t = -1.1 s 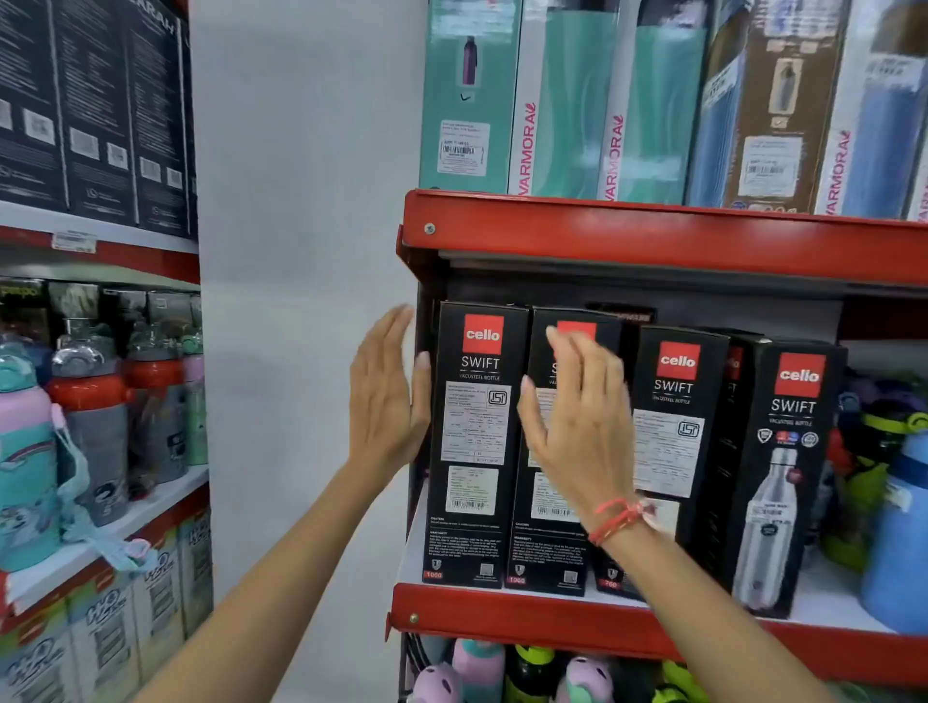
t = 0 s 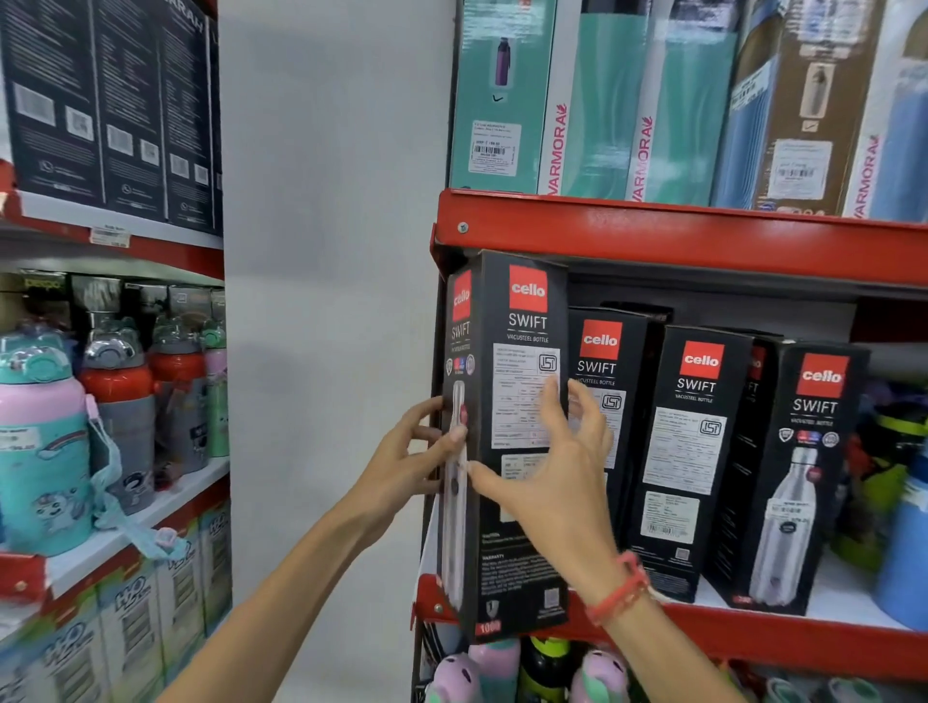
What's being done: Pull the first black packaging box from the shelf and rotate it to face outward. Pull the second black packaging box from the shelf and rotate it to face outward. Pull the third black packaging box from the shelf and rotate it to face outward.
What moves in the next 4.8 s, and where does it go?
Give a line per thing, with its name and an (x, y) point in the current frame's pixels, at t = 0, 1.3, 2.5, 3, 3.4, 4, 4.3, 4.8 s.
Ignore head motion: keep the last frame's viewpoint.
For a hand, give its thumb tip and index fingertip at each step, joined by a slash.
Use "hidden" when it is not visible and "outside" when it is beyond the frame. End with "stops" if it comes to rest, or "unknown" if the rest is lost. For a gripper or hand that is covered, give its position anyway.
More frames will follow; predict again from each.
black Cello bottle box: (609, 428) (583, 438) (618, 436) (608, 449) (603, 443) stops
black Cello bottle box: (684, 461) (684, 461) (684, 461) (684, 461) (687, 452) (754, 475) (740, 466) (685, 451)
left hand: (465, 425)/(449, 394) (487, 453)/(445, 385) (616, 452)/(554, 373) (596, 462)/(543, 396) (612, 473)/(561, 410) (777, 508)/(714, 411) (797, 503)/(712, 390) (693, 471)/(658, 400)
right hand: (466, 459)/(547, 364) (539, 435)/(620, 389) (637, 434)/(660, 342) (654, 419)/(665, 375) (649, 442)/(749, 394) (816, 471)/(882, 370) (780, 468)/(811, 351) (716, 448)/(745, 374)

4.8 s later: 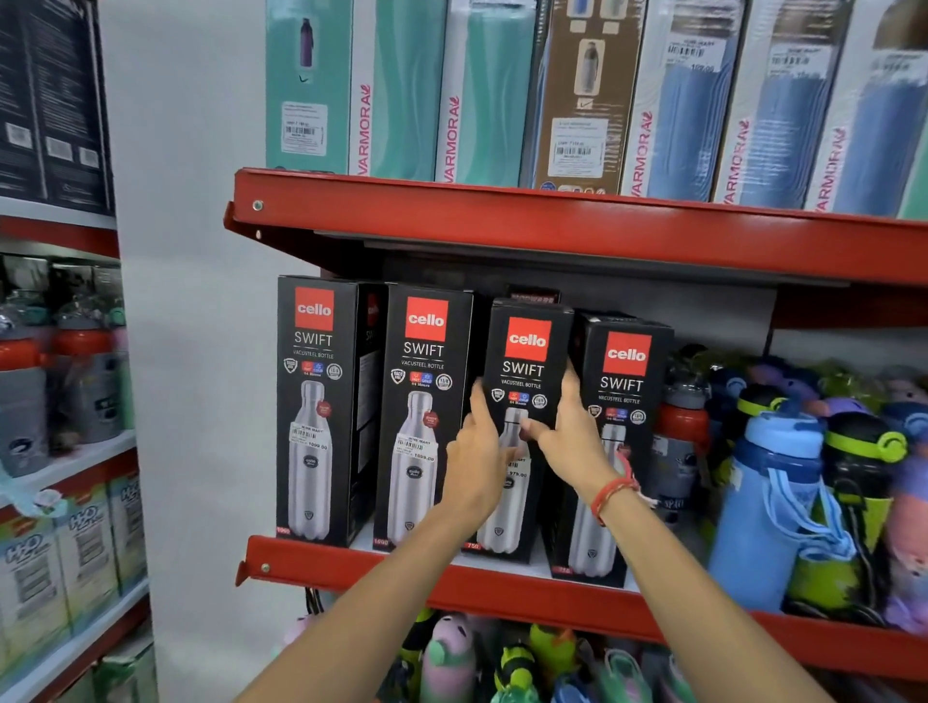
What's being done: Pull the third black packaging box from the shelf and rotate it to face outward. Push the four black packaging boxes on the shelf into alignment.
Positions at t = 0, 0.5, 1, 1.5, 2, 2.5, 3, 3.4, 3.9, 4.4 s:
left hand: (506, 445)/(479, 376) (464, 423)/(467, 375) (244, 449)/(265, 412) (253, 468)/(260, 436) (353, 470)/(369, 453) (365, 491)/(371, 467) (476, 487)/(469, 468) (473, 505)/(472, 485) (580, 499)/(569, 482) (593, 502)/(573, 484)
right hand: (526, 423)/(563, 353) (506, 383)/(545, 325) (277, 464)/(345, 416) (323, 473)/(364, 433) (427, 475)/(457, 451) (462, 496)/(470, 471) (529, 488)/(544, 463) (533, 513)/(551, 478) (618, 486)/(636, 466) (616, 510)/(647, 473)

